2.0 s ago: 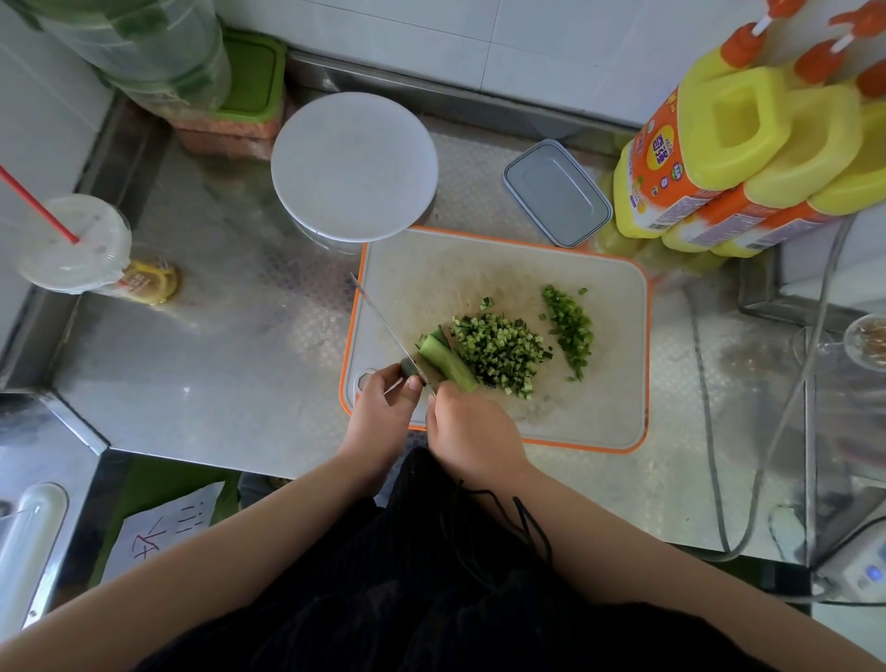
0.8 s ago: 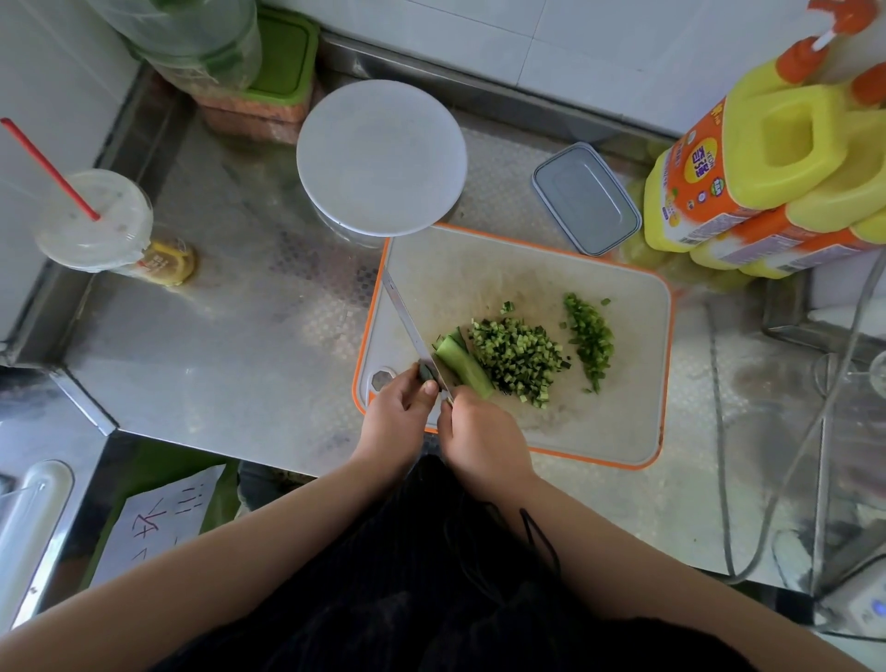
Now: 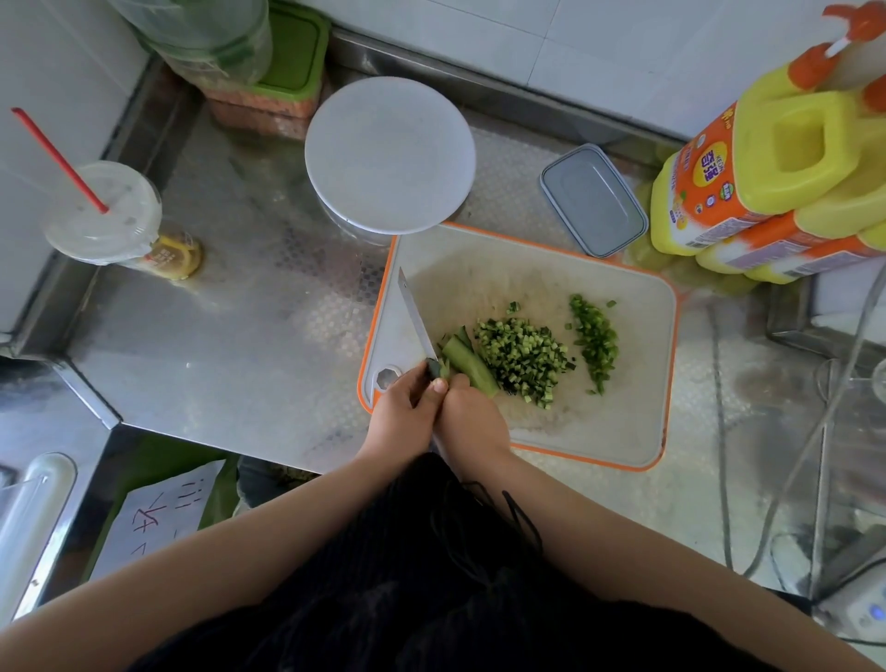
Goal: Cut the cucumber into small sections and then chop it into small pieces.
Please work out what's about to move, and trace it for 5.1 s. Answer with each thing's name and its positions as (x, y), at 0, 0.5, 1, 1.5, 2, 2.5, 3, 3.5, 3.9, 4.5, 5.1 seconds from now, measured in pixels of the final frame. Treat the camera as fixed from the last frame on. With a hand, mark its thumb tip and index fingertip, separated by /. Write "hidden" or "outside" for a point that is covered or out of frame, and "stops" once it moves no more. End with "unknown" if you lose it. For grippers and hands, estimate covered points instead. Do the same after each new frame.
steel kitchen knife with black handle: (424, 335) (432, 330) (434, 337) (433, 337) (432, 337) (453, 337) (458, 341) (468, 322) (446, 350) (437, 361) (433, 367)
dark-skinned cucumber piece: (433, 369) (449, 366) (443, 368) (442, 373) (441, 371) (438, 370) (442, 379) (432, 380) (435, 404) (439, 386) (441, 393)
left hand: (439, 380)/(438, 358) (439, 375)/(456, 338) (437, 373)/(454, 344) (439, 375)/(455, 342) (436, 373)/(455, 341) (439, 374)/(434, 317) (456, 398)/(438, 359) (440, 395)/(419, 340) (433, 420)/(420, 386) (425, 400)/(430, 396) (436, 394)/(435, 398)
right hand: (442, 393)/(451, 391) (446, 383)/(457, 334) (457, 365)/(458, 360) (457, 380)/(454, 386) (456, 377)/(466, 365) (484, 346)/(494, 363) (473, 406)/(507, 385) (482, 371)/(498, 365) (484, 397)/(492, 396) (474, 406)/(486, 418) (472, 446)/(478, 435)

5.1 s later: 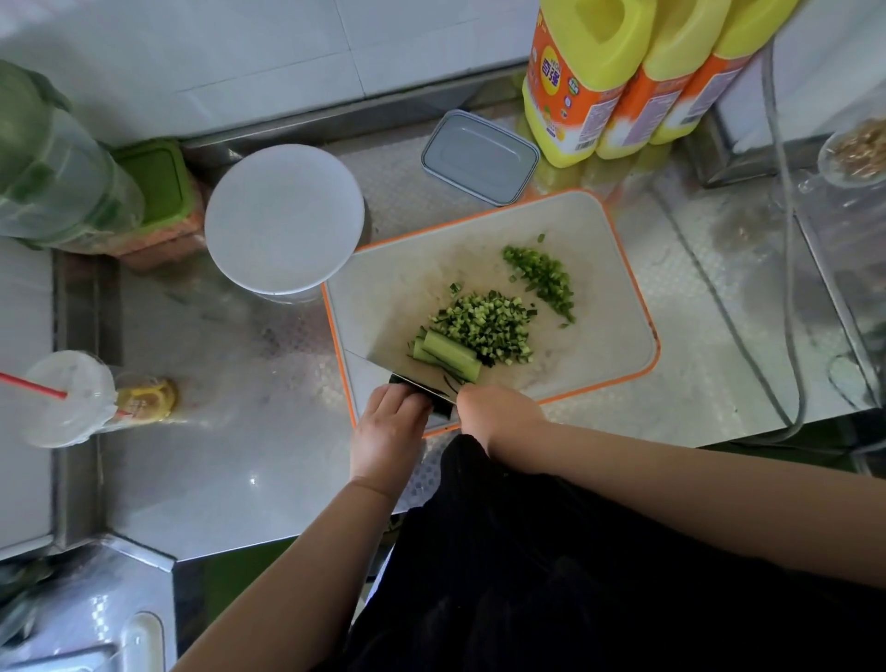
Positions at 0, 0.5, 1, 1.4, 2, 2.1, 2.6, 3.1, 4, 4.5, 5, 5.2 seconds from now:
steel kitchen knife with black handle: (404, 378) (411, 374) (405, 384) (416, 369) (404, 386) (399, 385) (404, 384) (399, 388) (437, 395) (434, 392) (414, 389) (467, 327)
left hand: (421, 400)/(424, 403) (422, 406)/(422, 403) (419, 403)/(422, 406) (421, 403)/(423, 407) (417, 404)/(419, 408) (418, 404)/(419, 407) (413, 412)/(419, 409) (412, 407)/(417, 411) (414, 378)/(409, 371) (443, 354)/(418, 381) (421, 300)/(413, 308) (367, 274)/(358, 259)
right hand: (475, 429)/(474, 417) (468, 401)/(478, 403) (475, 423)/(478, 417) (461, 400)/(478, 404) (476, 429)/(479, 425) (463, 425)/(469, 422) (455, 406)/(475, 412) (465, 428)/(468, 426) (471, 402)/(467, 354) (481, 414)/(461, 369) (486, 397)/(486, 378) (525, 354)/(538, 351)

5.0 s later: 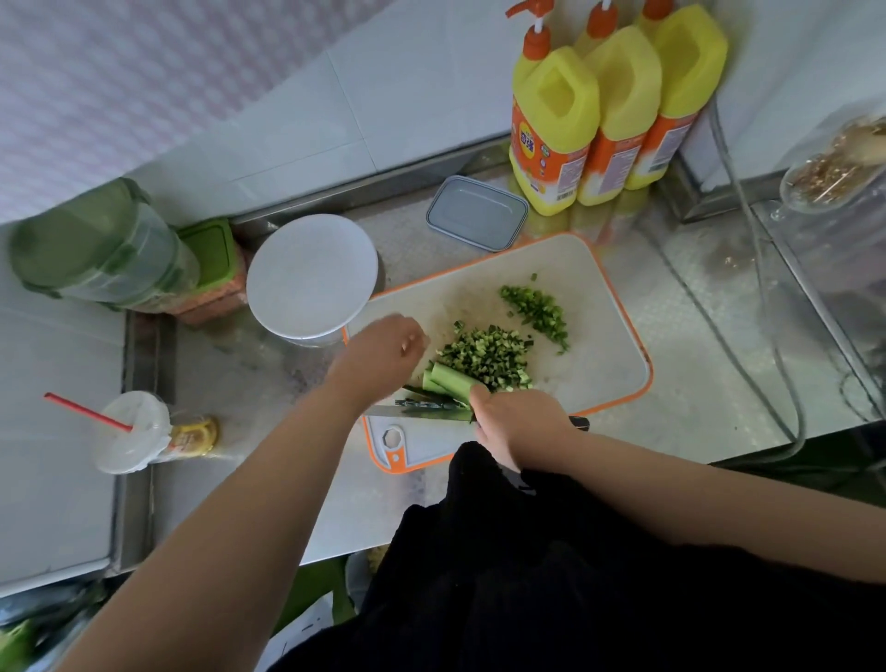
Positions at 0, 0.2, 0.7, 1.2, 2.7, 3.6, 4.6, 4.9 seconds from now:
steel kitchen knife with black handle: (419, 413) (465, 356) (494, 317) (495, 319) (474, 340) (476, 343) (468, 389) (477, 380)
stack of pale green cucumber slices: (451, 382) (451, 382) (457, 393) (454, 394) (399, 344) stops
left hand: (423, 335)/(418, 343) (375, 314)/(368, 302) (437, 397)/(441, 371) (441, 396)/(435, 363) (435, 419)/(429, 400) (468, 401)/(446, 383) (439, 429)/(455, 417) (452, 407)/(455, 402)
right hand: (485, 418)/(484, 401) (518, 378)/(529, 375) (535, 361)/(546, 356) (539, 363)/(549, 359) (520, 381)/(531, 378) (523, 385)/(534, 382) (510, 412)/(522, 411) (522, 408)/(540, 410)

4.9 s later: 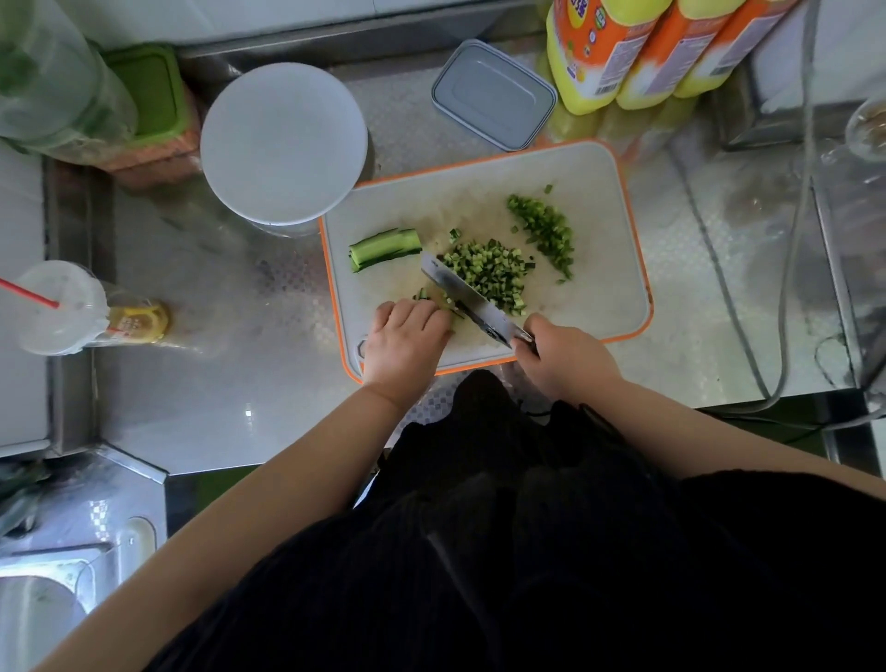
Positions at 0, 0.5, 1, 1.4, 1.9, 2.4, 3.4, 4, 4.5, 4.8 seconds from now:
steel kitchen knife with black handle: (471, 301) (445, 263) (461, 251) (486, 246) (500, 253) (490, 318) (476, 326) (476, 325) (506, 339) (534, 279)
dark-skinned cucumber piece: (428, 308) (434, 305) (413, 324) (416, 320) (418, 307) (416, 308) (418, 309) (417, 309) (418, 310) (422, 303)
left hand: (438, 326)/(441, 320) (445, 292)/(435, 292) (403, 308)/(402, 307) (447, 320)/(436, 295) (458, 315)/(454, 316) (431, 365)/(445, 354) (425, 367)/(439, 359) (421, 364)/(435, 357) (416, 360)/(435, 355) (421, 357)/(434, 332)
right hand: (515, 336)/(533, 341) (479, 312)/(495, 325) (490, 304)/(506, 321) (510, 302)/(521, 316) (542, 303)/(566, 317) (551, 331)/(567, 334) (561, 340)/(557, 343) (554, 337)/(552, 340) (598, 342)/(582, 342) (596, 307)/(615, 320)

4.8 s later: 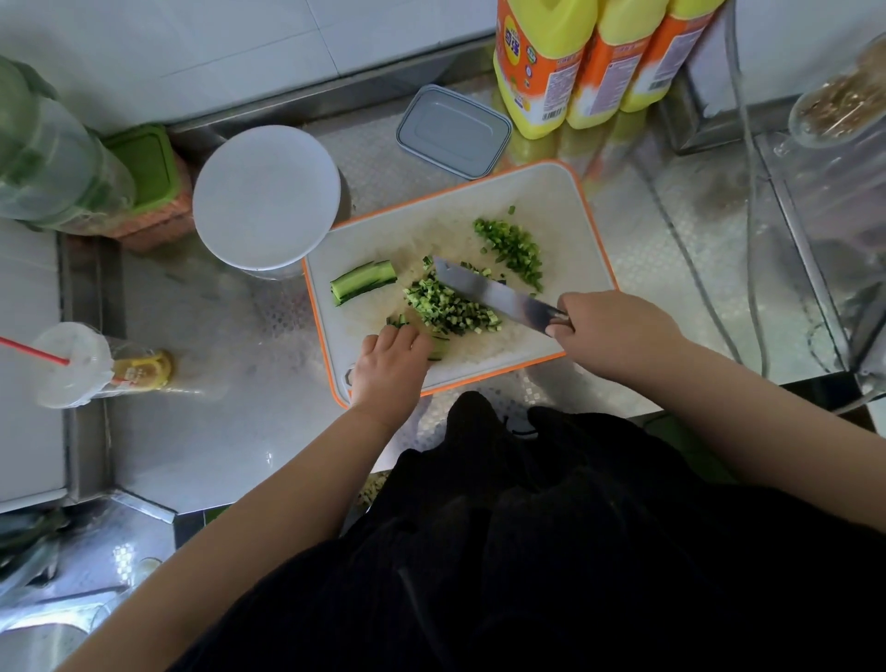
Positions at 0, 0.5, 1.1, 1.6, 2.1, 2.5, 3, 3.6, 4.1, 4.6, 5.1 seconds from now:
steel kitchen knife with black handle: (494, 295) (491, 284) (491, 271) (480, 273) (433, 307) (432, 332) (429, 324) (428, 319) (415, 338) (413, 320) (408, 337)
dark-skinned cucumber piece: (401, 328) (419, 336) (419, 337) (402, 333) (423, 341) (423, 341) (425, 343) (424, 346) stops
left hand: (406, 380)/(415, 355) (414, 366)/(416, 347) (426, 344)/(425, 335) (425, 351)/(385, 323) (428, 355)/(407, 336) (425, 353)/(418, 349) (422, 357)/(417, 354) (425, 352)/(422, 353) (423, 355)/(419, 358) stops
right hand: (556, 315)/(574, 326) (542, 321)/(566, 337) (537, 314)/(555, 326) (530, 316)/(553, 331) (477, 338)/(494, 345) (490, 356)/(492, 355) (476, 348)/(492, 352) (469, 346)/(486, 350) (471, 367)/(475, 367) (460, 347)/(480, 349) (453, 359)/(469, 360)

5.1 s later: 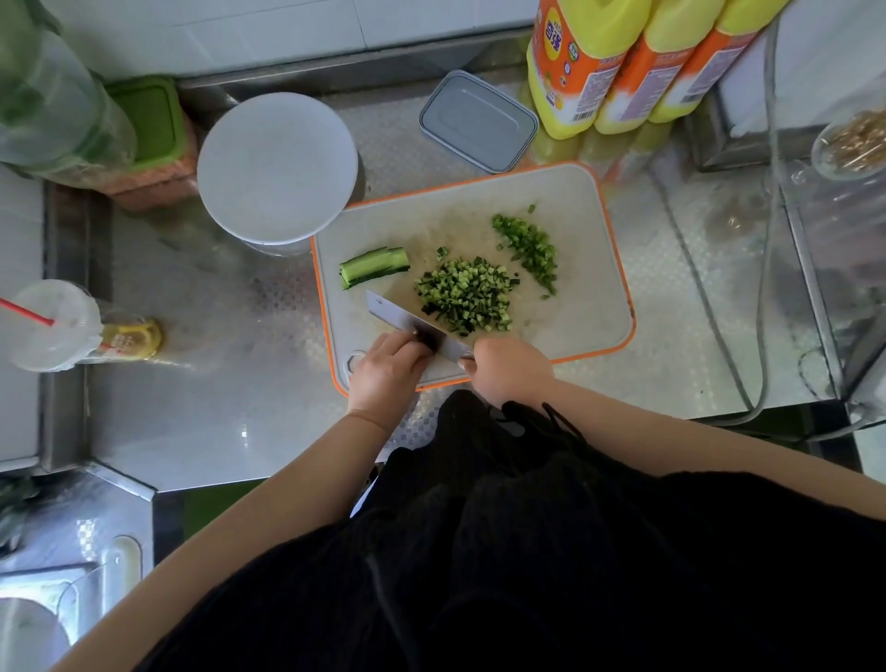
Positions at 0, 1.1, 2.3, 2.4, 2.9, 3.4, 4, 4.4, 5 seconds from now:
steel kitchen knife with black handle: (418, 328) (411, 332) (415, 327) (406, 336) (403, 343) (402, 340) (408, 333) (421, 314) (416, 326)
dark-skinned cucumber piece: (425, 342) (420, 347) (414, 362) (411, 363) (411, 363) (408, 370) (408, 365) (425, 349) (420, 347)
left hand: (424, 351)/(421, 353) (418, 358)/(416, 361) (410, 365)/(405, 368) (406, 370)/(402, 372) (408, 367)/(404, 371) (402, 384)/(395, 379) (401, 371)/(400, 375) (416, 353)/(411, 357) (412, 351)/(412, 353)
right hand: (462, 355)/(477, 358) (458, 359)/(472, 359) (459, 357)/(477, 362) (454, 362)/(471, 364) (447, 369)/(466, 373) (450, 365)/(468, 369) (454, 359)/(473, 364) (464, 349)/(483, 357) (458, 356)/(477, 362)

